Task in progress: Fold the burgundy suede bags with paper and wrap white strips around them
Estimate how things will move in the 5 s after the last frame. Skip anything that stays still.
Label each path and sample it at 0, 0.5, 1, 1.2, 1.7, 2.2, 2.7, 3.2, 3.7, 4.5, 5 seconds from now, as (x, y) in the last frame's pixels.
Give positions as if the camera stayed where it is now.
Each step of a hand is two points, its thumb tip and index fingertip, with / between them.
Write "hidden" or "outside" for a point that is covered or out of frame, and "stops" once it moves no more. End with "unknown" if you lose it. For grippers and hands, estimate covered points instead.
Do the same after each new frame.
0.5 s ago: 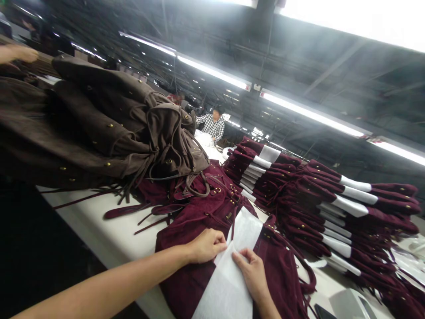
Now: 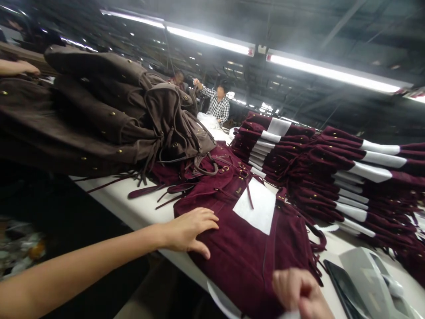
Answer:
burgundy suede bag: (244, 248) (242, 244) (241, 245) (242, 250) (249, 238) (253, 233) (250, 234) (246, 224) (244, 213) (243, 212) (246, 216)
white paper strip: (256, 207) (279, 201) stops
left hand: (210, 258)/(223, 232) (199, 257)/(213, 229) (193, 257)/(207, 230) (191, 253)/(202, 227) (221, 203)/(218, 197) (229, 209)/(225, 198) (228, 232)/(227, 215) (243, 201)/(243, 201) (217, 202)/(224, 204) (211, 196)/(201, 190) (211, 185)/(203, 195)
right hand: (297, 302)/(295, 306) outside/(286, 298) (245, 302)/(258, 279) (249, 292)/(259, 290) (275, 242)/(283, 247) (276, 247)/(280, 247) (272, 244)/(278, 247) (251, 211)/(256, 211) (251, 213)/(254, 217) (251, 215)/(254, 221) (254, 220)/(258, 228)

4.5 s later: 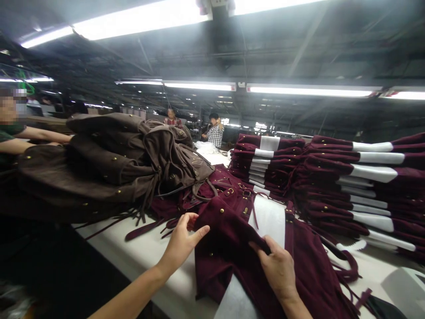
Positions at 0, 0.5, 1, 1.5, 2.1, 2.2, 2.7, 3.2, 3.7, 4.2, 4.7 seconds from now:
burgundy suede bag: (246, 239) (247, 244) (247, 245) (246, 256) (250, 262) (260, 256) (255, 257) (261, 256) (262, 255) (264, 258) (270, 249)
left hand: (207, 226)/(198, 220) (205, 214)/(199, 226) (209, 233)/(202, 228) (204, 219)/(201, 224) (202, 219)/(195, 225) (198, 224)/(198, 216) (216, 229)/(220, 227) (213, 227)/(220, 231) (204, 231)/(217, 232) (192, 238)/(217, 233) unknown
right hand: (254, 242)/(260, 249) (255, 248)/(262, 258) (246, 247)/(258, 249) (223, 239)/(238, 228) (226, 234)/(235, 230) (224, 241)/(226, 239) (260, 271)/(262, 258) (295, 299)/(289, 297) outside outside outside/(338, 295)

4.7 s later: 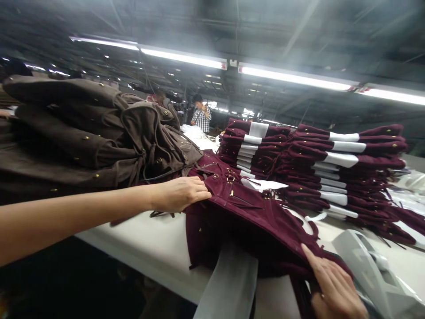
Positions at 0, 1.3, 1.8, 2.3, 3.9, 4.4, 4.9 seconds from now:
burgundy suede bag: (256, 223) (244, 232) (241, 231) (246, 235) (240, 243) (236, 241) (242, 242)
right hand: (319, 282)/(307, 252) outside/(286, 307) (307, 312)/(297, 310) outside/(331, 266) unknown

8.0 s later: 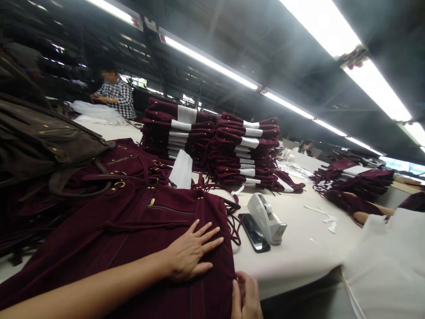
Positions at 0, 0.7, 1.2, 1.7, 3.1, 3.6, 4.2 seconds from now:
burgundy suede bag: (153, 244) (148, 236) (149, 239) (138, 249) (149, 243) stops
left hand: (210, 269)/(226, 240) (209, 259)/(220, 228) (207, 267)/(225, 253) (209, 279)/(225, 272) (207, 285)/(230, 297) (206, 292)/(228, 304) (206, 288)/(227, 295)
right hand: (238, 281)/(236, 275) (219, 207)/(216, 219) (219, 203)/(219, 211) (223, 205)/(223, 208) (236, 295)/(231, 288) (250, 298)/(230, 289) (242, 280)/(237, 272)

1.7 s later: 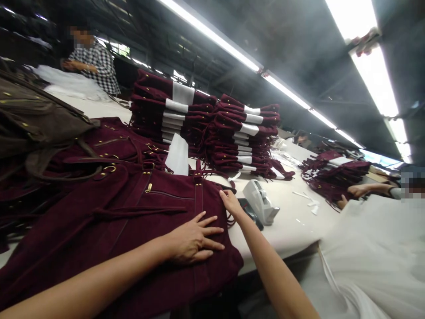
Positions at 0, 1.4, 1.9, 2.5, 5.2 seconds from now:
burgundy suede bag: (139, 232) (152, 227) (149, 230) (152, 229) (133, 226)
left hand: (211, 257)/(227, 251) (210, 262)/(232, 271) (209, 268)/(231, 277) (210, 264)/(229, 270) (63, 217)/(51, 230)
right hand: (222, 191)/(221, 194) (235, 268)/(230, 263) (248, 271)/(228, 264) (242, 257)/(236, 250) unknown

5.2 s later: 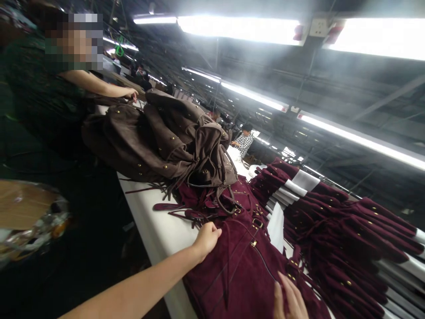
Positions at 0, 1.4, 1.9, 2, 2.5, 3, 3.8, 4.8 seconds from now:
burgundy suede bag: (244, 276) (251, 281) (241, 293) (245, 303) (244, 299) (263, 293) outside (256, 312)
left hand: (219, 231)/(216, 236) (192, 250)/(178, 262) unknown

